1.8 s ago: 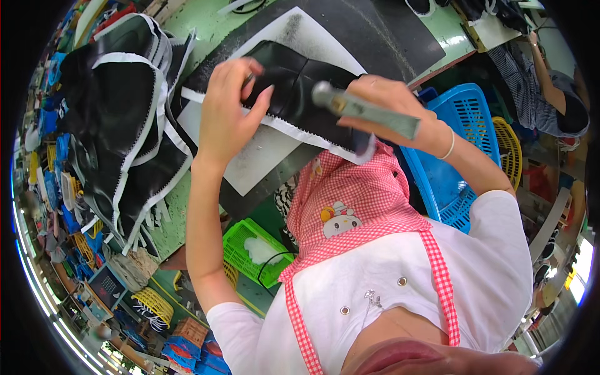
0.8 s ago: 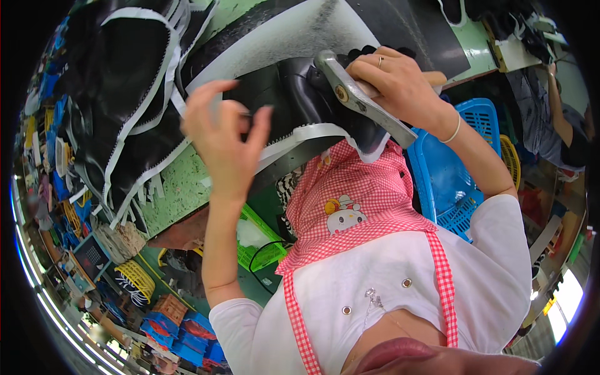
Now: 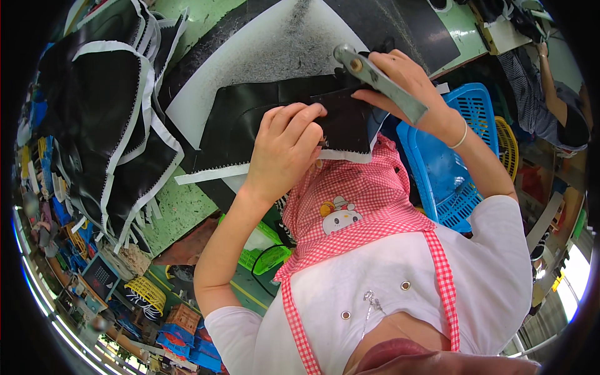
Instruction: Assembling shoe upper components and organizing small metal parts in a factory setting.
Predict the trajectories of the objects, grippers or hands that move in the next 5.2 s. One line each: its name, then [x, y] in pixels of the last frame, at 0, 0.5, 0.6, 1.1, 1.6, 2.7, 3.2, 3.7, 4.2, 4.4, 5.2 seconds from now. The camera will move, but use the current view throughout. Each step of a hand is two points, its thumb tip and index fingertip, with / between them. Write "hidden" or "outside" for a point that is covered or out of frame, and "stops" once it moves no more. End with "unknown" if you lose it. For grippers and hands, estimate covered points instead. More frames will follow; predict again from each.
metal hammer with wooden handle: [373, 78] [391, 69] [400, 83] [384, 96] [385, 97] [399, 85] [368, 104] [384, 99] [433, 62] [385, 90] [377, 93]
small metal hole punch: [322, 142] [323, 138] [322, 137] [303, 79] [321, 73] [322, 70] [303, 73] [302, 71] [312, 75] [304, 74] [301, 73]
black leather shoe upper with white trim: [295, 117] [300, 116] [300, 116] [311, 118] [309, 117] [309, 115] [322, 116] [306, 119] [298, 118] stops
left hand: [313, 143]/[312, 140] [311, 139]/[311, 135] [310, 138]/[308, 135] [310, 96]/[306, 88] [332, 82]/[335, 71] [334, 79]/[336, 74] [313, 77]/[317, 74] [311, 71]/[316, 66] [323, 84]/[322, 74] [318, 82]/[319, 78] [312, 83]/[312, 79]
right hand: [363, 100]/[368, 74] [373, 80]/[377, 56] [381, 101]/[383, 76] [373, 115]/[362, 99] [375, 116]/[361, 102] [388, 108]/[378, 87] [360, 120]/[364, 106] [376, 122]/[366, 102] [405, 97]/[392, 71] [369, 115]/[356, 87] [365, 119]/[353, 98]

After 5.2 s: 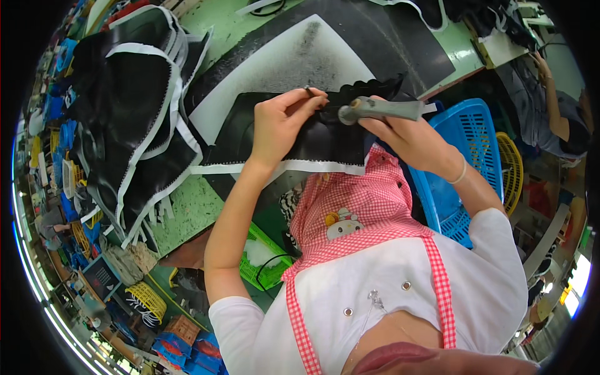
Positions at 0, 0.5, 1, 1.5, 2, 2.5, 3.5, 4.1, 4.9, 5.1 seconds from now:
metal hammer with wooden handle: [377, 109] [380, 116] [377, 111] [387, 104] outside [372, 110] [377, 116] [366, 80] [369, 110] [370, 109]
small metal hole punch: [311, 93] [312, 94] [277, 76] [207, 74] [151, 80] [112, 89] [323, 132] [324, 133] [307, 111] [294, 91]
black leather shoe upper with white trim: [307, 129] [308, 131] [304, 130] [300, 132] [139, 90] [135, 70] [135, 82] stops
black leather shoe upper with white trim: outside outside outside outside outside [308, 47] [305, 132] [310, 130] stops
left hand: [320, 101]/[321, 98] [320, 98]/[324, 95] [293, 79]/[300, 90] [295, 102]/[266, 96] [113, 107]/[107, 109] [116, 86]/[110, 90] [317, 128]/[312, 124] [318, 129]/[317, 125] [310, 120]/[311, 111] [296, 100]/[294, 93]
right hand: [366, 133]/[356, 114] [373, 134]/[364, 120] [366, 127]/[363, 116] [378, 115]/[368, 103] outside [374, 95]/[368, 80] [368, 108]/[368, 102] [353, 100]/[360, 83] [362, 118]/[364, 104] [361, 118]/[362, 105]

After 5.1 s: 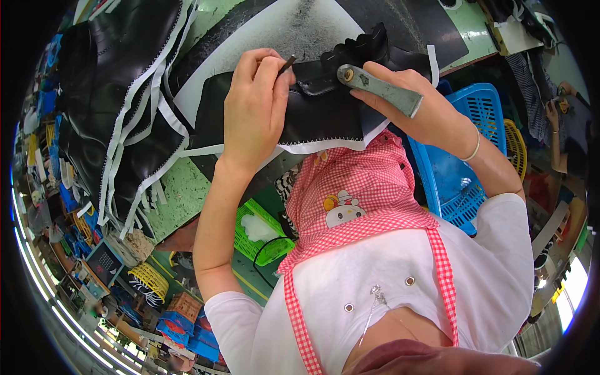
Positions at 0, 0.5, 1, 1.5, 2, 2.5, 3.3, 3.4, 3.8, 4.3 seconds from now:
metal hammer with wooden handle: [374, 86] [377, 84] [395, 60] [382, 77] [378, 81] [375, 81] [390, 55] [446, 59] [363, 87] outside
small metal hole punch: [286, 66] [308, 62] [323, 69] [307, 59] [303, 67] [292, 63] [299, 74] [311, 81] hidden hidden
black leather shoe upper with white trim: [309, 105] [311, 105] [308, 107] [310, 105] [308, 109] [306, 105] [300, 107] [302, 109] [304, 102] [104, 89]
left hand: [288, 75]/[286, 68] [323, 71]/[325, 62] [332, 74]/[331, 67] [319, 64]/[323, 61] [317, 71]/[320, 65] [300, 64]/[306, 61] [306, 82]/[307, 71] [311, 86]/[311, 76] [289, 60]/[265, 64] [45, 150]/[43, 180]
right hand: [363, 96]/[364, 82] [364, 96]/[361, 82] [383, 82]/[376, 70] [372, 92]/[367, 80] [366, 106]/[350, 85] [367, 101]/[355, 86] [362, 86]/[351, 64] [358, 91]/[344, 64] [350, 105]/[344, 93] outside

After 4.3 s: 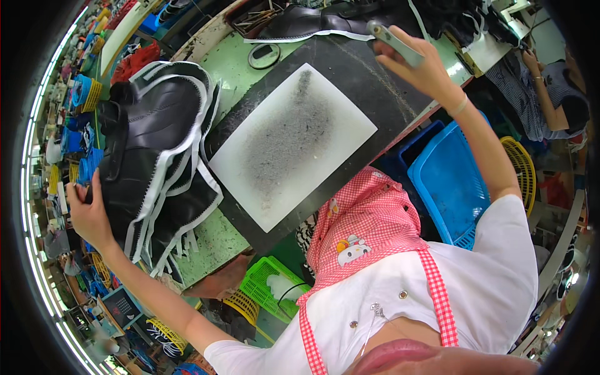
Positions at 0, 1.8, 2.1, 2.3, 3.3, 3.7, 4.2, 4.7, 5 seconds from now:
metal hammer with wooden handle: [396, 43] [368, 158] [351, 116] [348, 109] [361, 139] [361, 138] [363, 138] [364, 124] [365, 130]
small metal hole punch: hidden [309, 152] [310, 151] [321, 168] [292, 132] [309, 129] stops
black leather shoe upper with white trim: [150, 141] [162, 132] stops
black leather shoe upper with white trim: [336, 21] [313, 164] [311, 163] stops
left hand: [96, 173]/[90, 196] [314, 158]/[308, 153] [315, 155]/[304, 155] [315, 158]/[310, 161] [293, 137]/[292, 130] [319, 133]/[320, 126] stops
right hand: [383, 59]/[388, 46] [361, 148]/[357, 139] [346, 135]/[338, 110] [343, 130]/[342, 105] [350, 149]/[353, 140] [351, 149]/[353, 141] [353, 149]/[352, 137] [356, 143]/[348, 128] [361, 144]/[357, 135]

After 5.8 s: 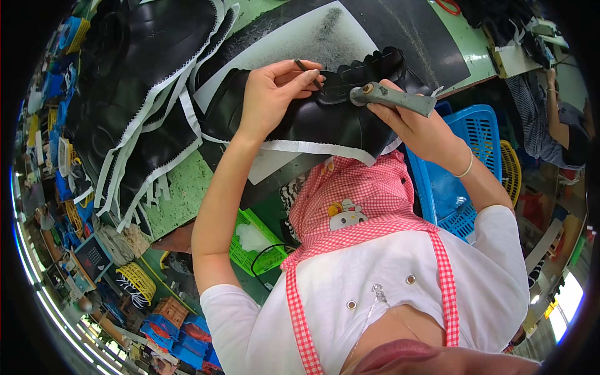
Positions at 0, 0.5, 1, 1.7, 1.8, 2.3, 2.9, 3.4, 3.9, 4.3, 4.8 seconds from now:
metal hammer with wooden handle: [388, 97] [443, 72] [384, 86] [390, 103] [390, 103] [405, 89] [381, 108] [434, 60] [473, 56] stops
small metal hole punch: [307, 72] [329, 82] [308, 76] [313, 70] [316, 71] [336, 88] [292, 67] hidden hidden hidden hidden
black leather shoe upper with white trim: [314, 108] [314, 108] [315, 109] [318, 112] [318, 112] [317, 113] [316, 109] [329, 116] [123, 57] [119, 53] [121, 61]
worn white plastic punching board: [295, 75] [295, 75] [295, 75] [295, 75] [295, 75] [295, 75] [295, 75] [295, 75] [295, 75] [298, 87] [290, 118]
left hand: [315, 72]/[320, 69] [330, 89]/[329, 79] [317, 84]/[323, 77] [322, 76]/[325, 70] [327, 77]/[331, 71] [339, 94]/[340, 85] [306, 66]/[285, 68] [302, 93]/[273, 102] [100, 97]/[92, 108] [104, 73]/[98, 75] outside
right hand: [378, 110]/[369, 96] [390, 101]/[379, 75] [372, 105]/[363, 87] [379, 118]/[375, 107] [379, 118]/[375, 106] [392, 108]/[388, 94] [370, 119]/[374, 112] [424, 62]/[428, 55] [456, 31]/[461, 27] [360, 89]/[374, 59] [358, 154]/[346, 147]

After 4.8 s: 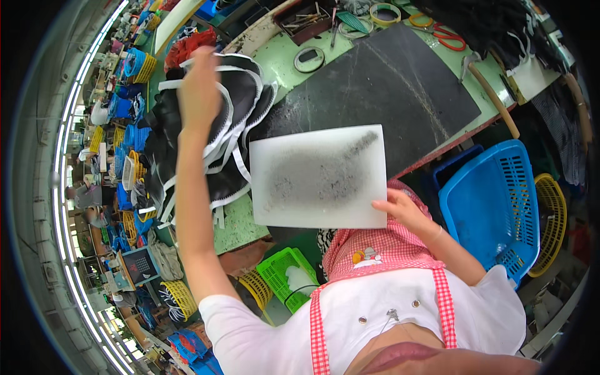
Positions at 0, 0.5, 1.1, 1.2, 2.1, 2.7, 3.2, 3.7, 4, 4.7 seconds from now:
worn white plastic punching board: [319, 176] [340, 198] [473, 213] [486, 218] [425, 174] hidden hidden hidden hidden hidden
left hand: [210, 64]/[210, 58] [290, 21]/[285, 15] [336, 154]/[324, 116] [357, 219]/[374, 185] [363, 109]/[357, 71] [377, 205]/[385, 158] [374, 214]/[387, 170] [383, 198]/[395, 156] [397, 206]/[403, 195] [349, 242]/[354, 240]
right hand: [376, 206]/[370, 200] [400, 210]/[393, 198] [516, 257]/[514, 236] [521, 256]/[522, 238] [430, 162]/[425, 162] [433, 153]/[426, 154] [447, 197]/[443, 195] [437, 166]/[434, 161] [387, 160]/[382, 153] [371, 198]/[360, 195]

